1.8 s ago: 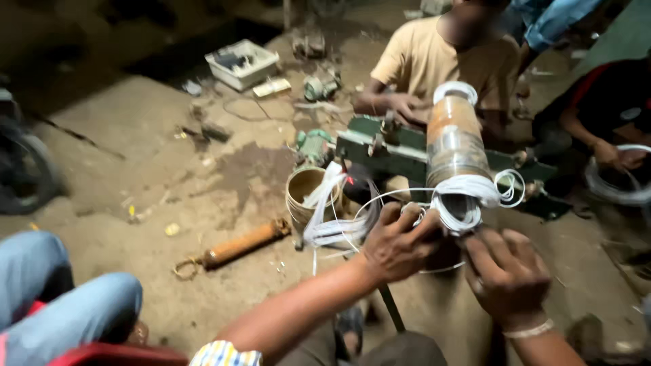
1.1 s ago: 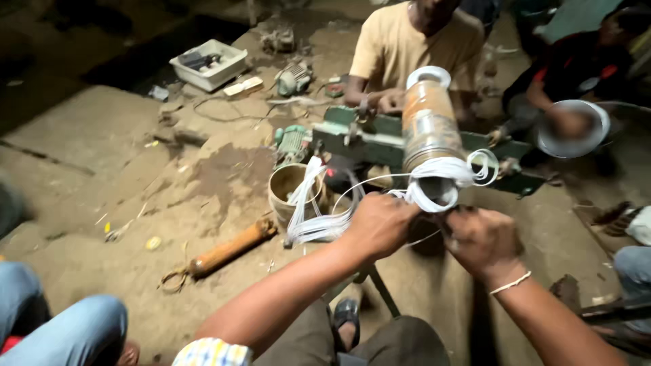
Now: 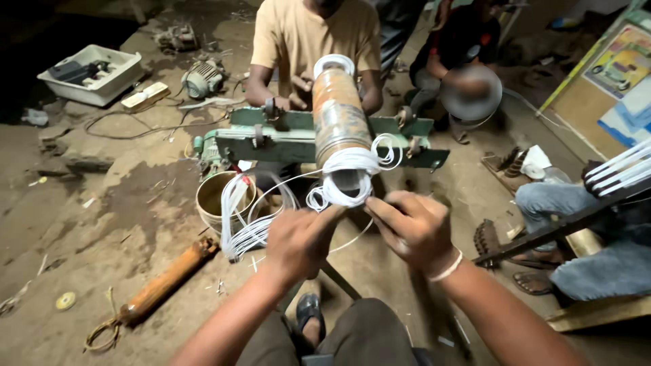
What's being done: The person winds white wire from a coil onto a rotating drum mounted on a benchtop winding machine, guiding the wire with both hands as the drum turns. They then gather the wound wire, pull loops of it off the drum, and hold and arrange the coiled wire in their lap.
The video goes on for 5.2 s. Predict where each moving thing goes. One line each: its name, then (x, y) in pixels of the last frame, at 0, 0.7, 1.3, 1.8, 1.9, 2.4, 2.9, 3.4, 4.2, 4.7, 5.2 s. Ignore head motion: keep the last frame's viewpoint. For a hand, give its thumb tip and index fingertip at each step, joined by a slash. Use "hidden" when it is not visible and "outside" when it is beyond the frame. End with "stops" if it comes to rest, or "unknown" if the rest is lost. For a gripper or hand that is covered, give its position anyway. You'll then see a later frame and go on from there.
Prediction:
left hand: (331, 223)/(340, 206) (332, 232)/(348, 211) (333, 211)/(339, 197) (332, 209)/(342, 197) (336, 206)/(338, 195) (340, 207)/(338, 207) (334, 215)/(334, 198) (333, 217)/(342, 189) (333, 212)/(329, 209) (331, 208)/(332, 202) (335, 206)/(344, 193)
right hand: (374, 213)/(369, 201) (361, 219)/(367, 203) (370, 208)/(369, 197) (372, 205)/(377, 199) (374, 205)/(376, 197) (374, 206)/(382, 200) (371, 206)/(379, 197) (365, 209)/(361, 197) (366, 205)/(358, 195) (374, 206)/(362, 197) (372, 202)/(358, 185)

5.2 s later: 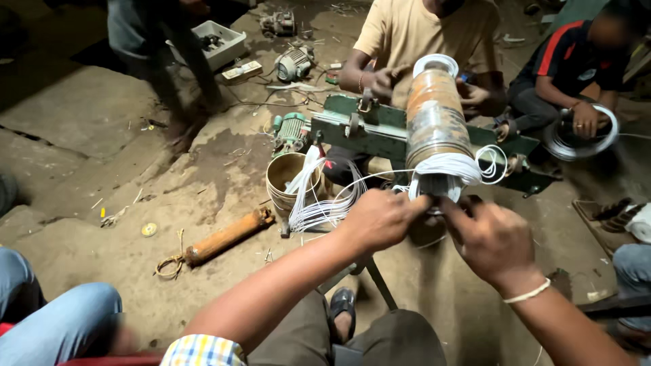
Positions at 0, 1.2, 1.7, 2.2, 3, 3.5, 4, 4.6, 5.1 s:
long coil of white wire: (313, 203) (313, 203) (313, 203) (325, 208) (330, 231) (372, 301) outside outside outside
left hand: (411, 213)/(423, 202) (424, 225)/(428, 213) (413, 220)/(423, 207) (308, 164)/(305, 151) (285, 226)/(309, 240) (438, 330)/(442, 332) (425, 326)/(442, 305) outside/(459, 361) outside/(473, 351)
right hand: (454, 219)/(442, 197) (458, 205)/(443, 206) (447, 200)/(437, 204) (458, 274)/(456, 275) (377, 358)/(355, 364) (435, 349)/(450, 320) (453, 329)/(452, 318) (492, 337)/(534, 307) (474, 331)/(522, 287)

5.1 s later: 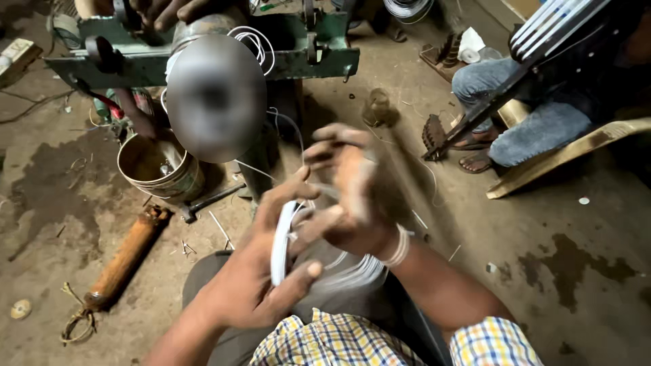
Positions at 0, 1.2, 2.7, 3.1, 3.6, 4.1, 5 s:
long coil of white wire: (323, 252) (273, 254) (244, 275) (251, 295) (284, 248) (346, 231) (253, 267)
left hand: (309, 273)/(330, 220) (170, 265)/(164, 187) (222, 308)/(278, 277) outside/(215, 309) (168, 266)/(210, 205) (322, 252)/(333, 218) (111, 270)/(147, 216)
right hand: (321, 203)/(349, 139) (359, 271)/(371, 212) (305, 262)/(303, 267) (314, 265)/(323, 266) (367, 228)/(374, 223) (335, 268)/(324, 235) (331, 306)/(351, 259)

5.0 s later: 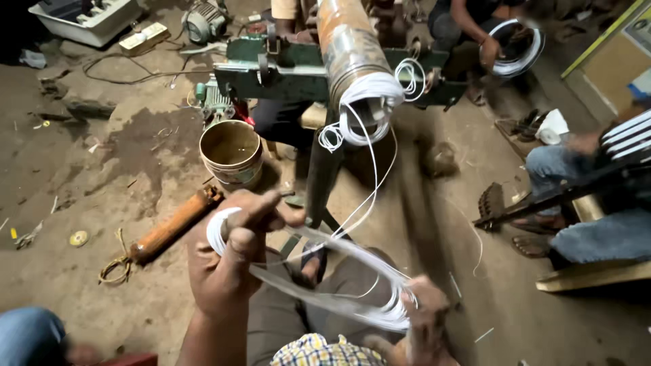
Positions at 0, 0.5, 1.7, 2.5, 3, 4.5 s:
long coil of white wire: (315, 272) (325, 279) (411, 258) (366, 257) (342, 266) (366, 277)
left hand: (243, 232)/(273, 197) (274, 241)/(294, 205) (431, 291)/(437, 255) (341, 261)/(335, 267) (334, 239)/(341, 225) (352, 217)/(367, 200)
right hand: (371, 337)/(408, 298) (383, 330)/(402, 294) (383, 293)/(401, 267) (401, 228)/(370, 253) (351, 290)/(336, 265) (378, 261)/(380, 253)

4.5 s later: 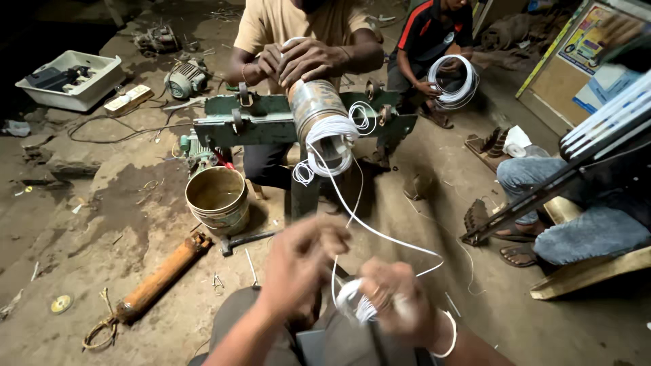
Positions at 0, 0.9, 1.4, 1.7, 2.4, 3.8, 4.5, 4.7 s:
long coil of white wire: (356, 300) (336, 270) (346, 271) (342, 251) (315, 283) (324, 278) (310, 272) (299, 255)
left hand: (337, 244)/(348, 226) (329, 269)/(322, 232) (329, 275)/(342, 244) (333, 260)/(331, 221) (307, 236)/(311, 227) (318, 245)/(320, 233) (299, 224)/(301, 215) (268, 209)/(275, 208)
right hand: (365, 283)/(366, 275) (365, 208)/(359, 216) (354, 198)/(348, 204) (350, 195)/(347, 201) (356, 211)/(344, 223) (338, 238)/(331, 236) (332, 273)/(334, 250) (336, 289)/(337, 263)

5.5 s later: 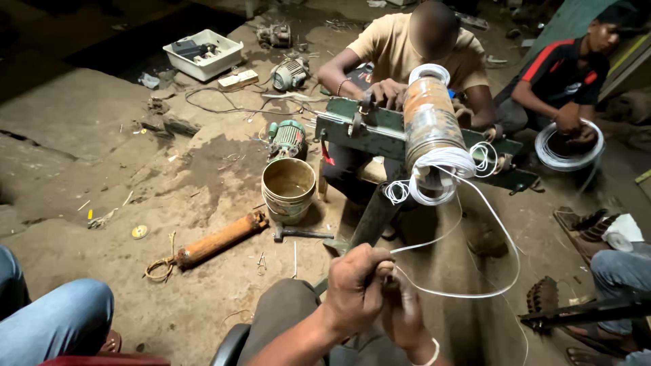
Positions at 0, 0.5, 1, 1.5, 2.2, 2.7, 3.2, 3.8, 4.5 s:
long coil of white wire: (387, 280) (363, 286) (351, 276) (370, 292) (397, 291) (399, 308) (405, 280) (410, 283) (412, 293)
left hand: (385, 265)/(389, 259) (343, 231)/(350, 231) (325, 200)/(332, 204) (373, 230)/(374, 233) (348, 275)/(365, 280) (384, 267)/(397, 304) (389, 274)/(381, 289) (377, 306)/(373, 324) (348, 359)/(354, 333)
right hand: (389, 280)/(376, 267) (372, 308)/(367, 297) (392, 316)/(377, 320) (408, 345)/(424, 319) (440, 258)/(425, 267) (432, 261)/(417, 276) (456, 248)/(441, 261) (465, 223)/(452, 235) (534, 236)/(509, 251)

